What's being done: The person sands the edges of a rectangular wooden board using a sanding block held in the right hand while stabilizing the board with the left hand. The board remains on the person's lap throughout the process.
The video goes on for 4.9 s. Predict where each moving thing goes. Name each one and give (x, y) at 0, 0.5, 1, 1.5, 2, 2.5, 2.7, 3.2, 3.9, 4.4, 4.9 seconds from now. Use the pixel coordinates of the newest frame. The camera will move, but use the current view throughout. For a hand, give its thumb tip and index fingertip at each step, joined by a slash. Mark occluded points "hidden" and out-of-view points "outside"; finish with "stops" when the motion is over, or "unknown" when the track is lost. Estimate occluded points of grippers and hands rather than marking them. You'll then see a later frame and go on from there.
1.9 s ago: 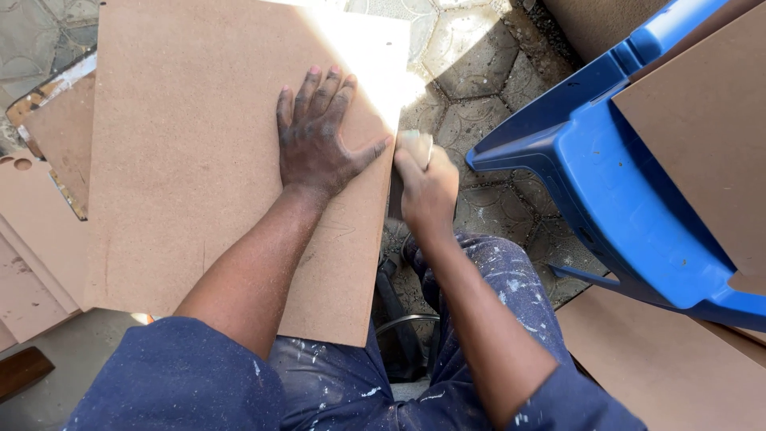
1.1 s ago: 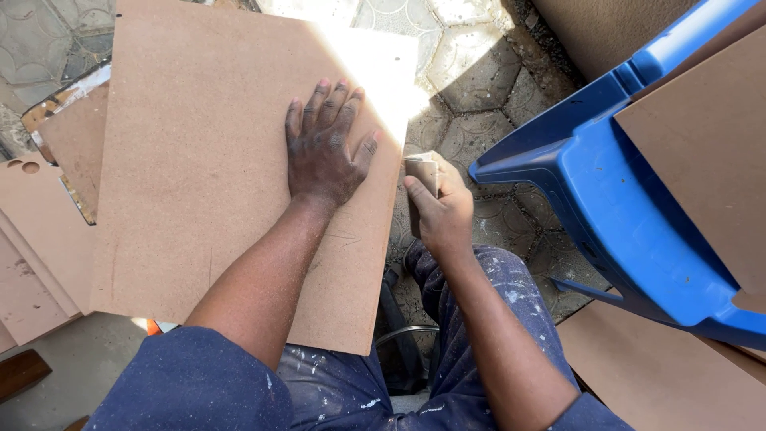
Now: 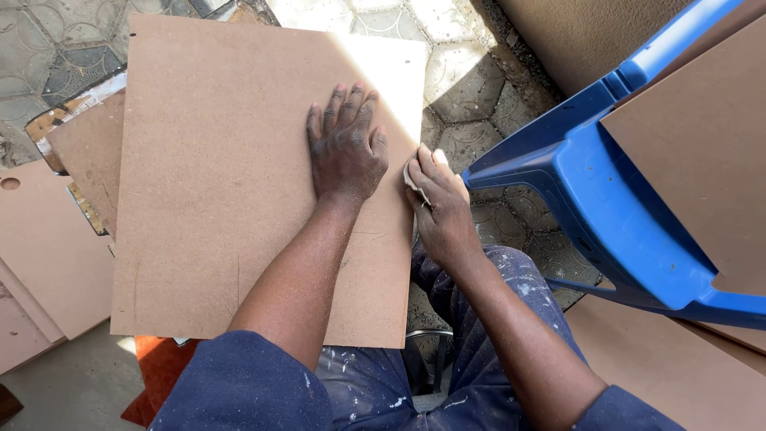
large rectangular MDF board: (268, 183) (267, 188) (280, 191) (277, 200) (274, 199) (272, 198) (272, 199) (272, 201) (272, 198) (274, 202) (277, 206)
sanding block with sandpaper: (419, 180) (417, 160) (440, 185) (429, 218) (438, 177) (440, 167) (435, 197) (440, 171) (427, 215) (439, 177) (439, 197)
left hand: (380, 130)/(375, 96) (413, 87)/(396, 78) (428, 89)/(408, 85) (434, 97)/(395, 90) (431, 94)/(394, 96) (428, 86)/(397, 96) (432, 89)/(398, 96) (437, 100)/(395, 93) (438, 96)/(393, 97) (430, 96)/(402, 91) (410, 150)/(356, 105)
right hand: (406, 189)/(406, 159) (407, 185)/(412, 144) (426, 181)/(434, 154) (425, 203)/(433, 192) (430, 165)/(431, 156) (432, 157)/(427, 161) (428, 183)/(422, 176) (433, 157)/(425, 167) (420, 214)/(422, 193) (433, 160)/(429, 161) (436, 168)/(440, 177)

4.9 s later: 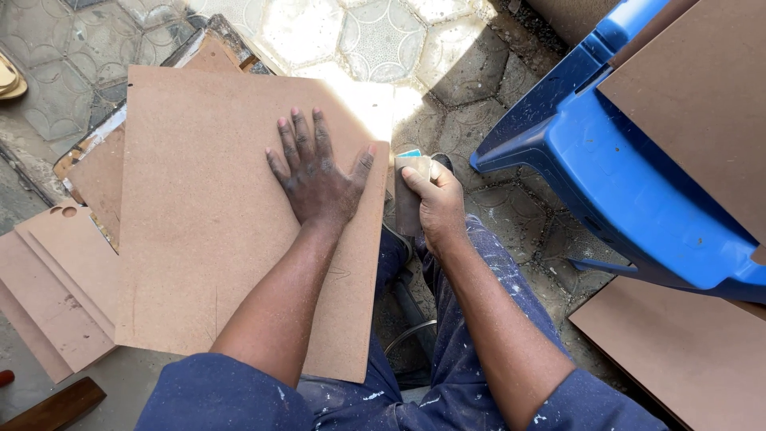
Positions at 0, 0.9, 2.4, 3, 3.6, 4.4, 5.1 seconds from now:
sanding block with sandpaper: (410, 192) (401, 191) (401, 216) (398, 226) (392, 185) (400, 155) (397, 142)
left hand: (373, 149)/(317, 112) (379, 149)/(319, 112) (385, 153)/(318, 112) (384, 152)/(317, 111) (380, 122)/(346, 76) (376, 111)/(359, 71) (379, 79)/(363, 94)
right hand: (404, 164)/(409, 172) (401, 174)/(403, 192) (397, 187)/(399, 201) (395, 201)/(401, 210) (381, 178)/(389, 159) (397, 143)/(392, 137) (395, 130)/(388, 116)

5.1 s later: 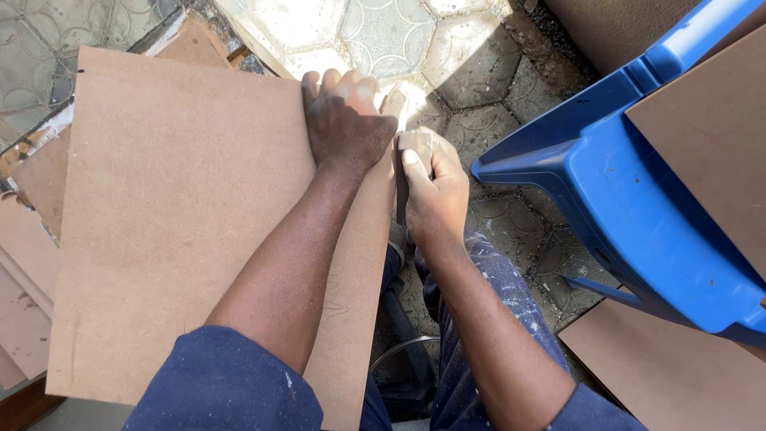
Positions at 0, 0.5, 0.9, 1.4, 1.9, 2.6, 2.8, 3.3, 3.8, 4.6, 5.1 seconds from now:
sanding block with sandpaper: (412, 168) (415, 164) (424, 133) (393, 197) (404, 141) (416, 123) (423, 129) (433, 147) (417, 221) (420, 181) (425, 172)
left hand: (395, 91)/(373, 105) (381, 91)/(378, 107) (373, 104)/(380, 114) (372, 102)/(387, 120) (371, 104)/(365, 126) (369, 100)/(372, 123) (378, 104)/(384, 120) (378, 101)/(380, 114) (403, 98)/(381, 107) (384, 104)/(375, 109) (396, 106)/(377, 111)
right hand: (411, 156)/(403, 137) (399, 168)/(422, 136) (410, 136)/(415, 124) (402, 214)/(384, 167) (394, 139)/(394, 103) (405, 128)/(417, 89) (445, 70)/(413, 65) (426, 136)/(424, 127) (417, 199)/(398, 189) (408, 167)/(418, 179) (415, 161)/(420, 170)

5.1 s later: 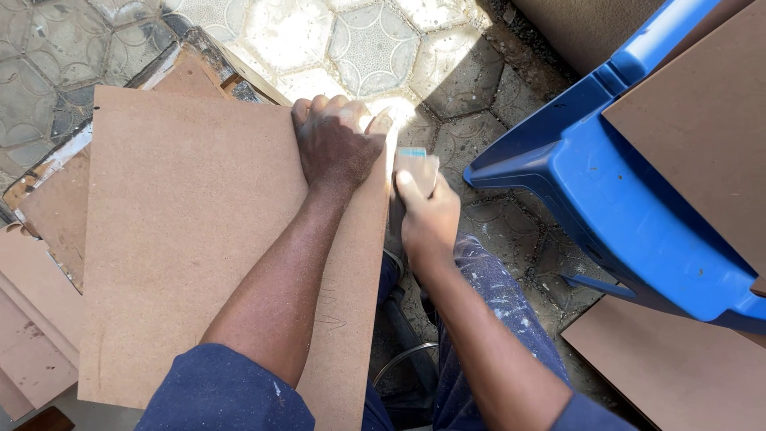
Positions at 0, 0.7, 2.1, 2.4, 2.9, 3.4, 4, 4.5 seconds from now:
sanding block with sandpaper: (413, 182) (414, 149) (410, 142) (409, 144) (408, 152) (426, 209) (408, 217) (408, 175)
left hand: (381, 122)/(363, 128) (378, 123)/(365, 130) (371, 117)/(364, 124) (368, 114)/(364, 126) (361, 118)/(360, 129) (348, 121)/(356, 125) stops
right hand: (402, 173)/(408, 180) (404, 143)/(412, 144) (401, 139)/(407, 132) (402, 144)/(405, 142) (394, 153)/(402, 157) (398, 206)/(418, 204) (395, 219)/(393, 200) (393, 174)/(397, 169)

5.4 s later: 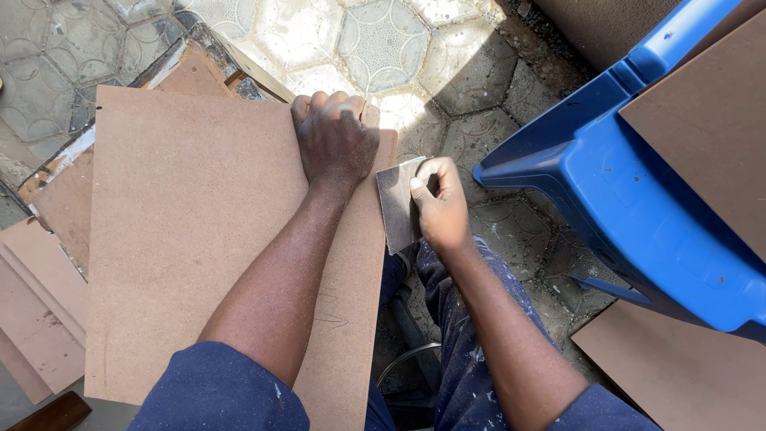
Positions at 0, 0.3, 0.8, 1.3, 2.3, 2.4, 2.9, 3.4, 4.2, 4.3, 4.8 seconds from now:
sanding block with sandpaper: (401, 205) (384, 211) (394, 203) (408, 195) (420, 188) (416, 190) (413, 195) (406, 181) (408, 191) stops
left hand: (356, 114)/(362, 124) (357, 114)/(362, 124) (359, 114)/(361, 125) (356, 113)/(362, 124) (359, 113)/(363, 125) (360, 109)/(363, 124) (363, 117)/(363, 123) (391, 119)/(367, 121) (388, 119)/(365, 119) stops
right hand: (417, 175)/(424, 175) (371, 202)/(407, 186) (377, 200)/(400, 189) (404, 183)/(409, 185) (425, 178)/(411, 159) (421, 177)/(404, 161) (431, 183)/(426, 176) (407, 160)/(403, 160) (408, 179)/(409, 165) (407, 177)/(408, 160) (417, 162)/(408, 164)

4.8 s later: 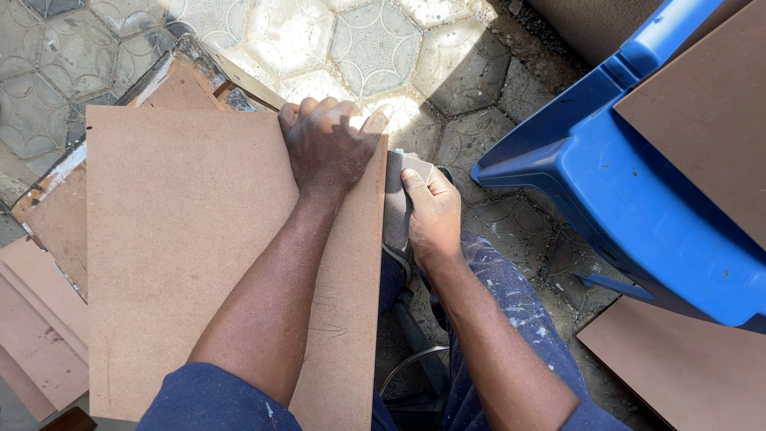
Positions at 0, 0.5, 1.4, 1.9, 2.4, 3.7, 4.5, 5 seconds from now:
sanding block with sandpaper: (405, 198) (395, 258) (402, 195) (395, 219) (396, 240) (400, 213) (408, 155) (408, 144)
right hand: (411, 167)/(402, 170) (377, 231)/(388, 222) (387, 177)/(396, 180) (376, 205)/(392, 201) (382, 211)/(386, 208) (384, 196)/(390, 193) (397, 138)/(399, 141) (401, 122)/(402, 122)

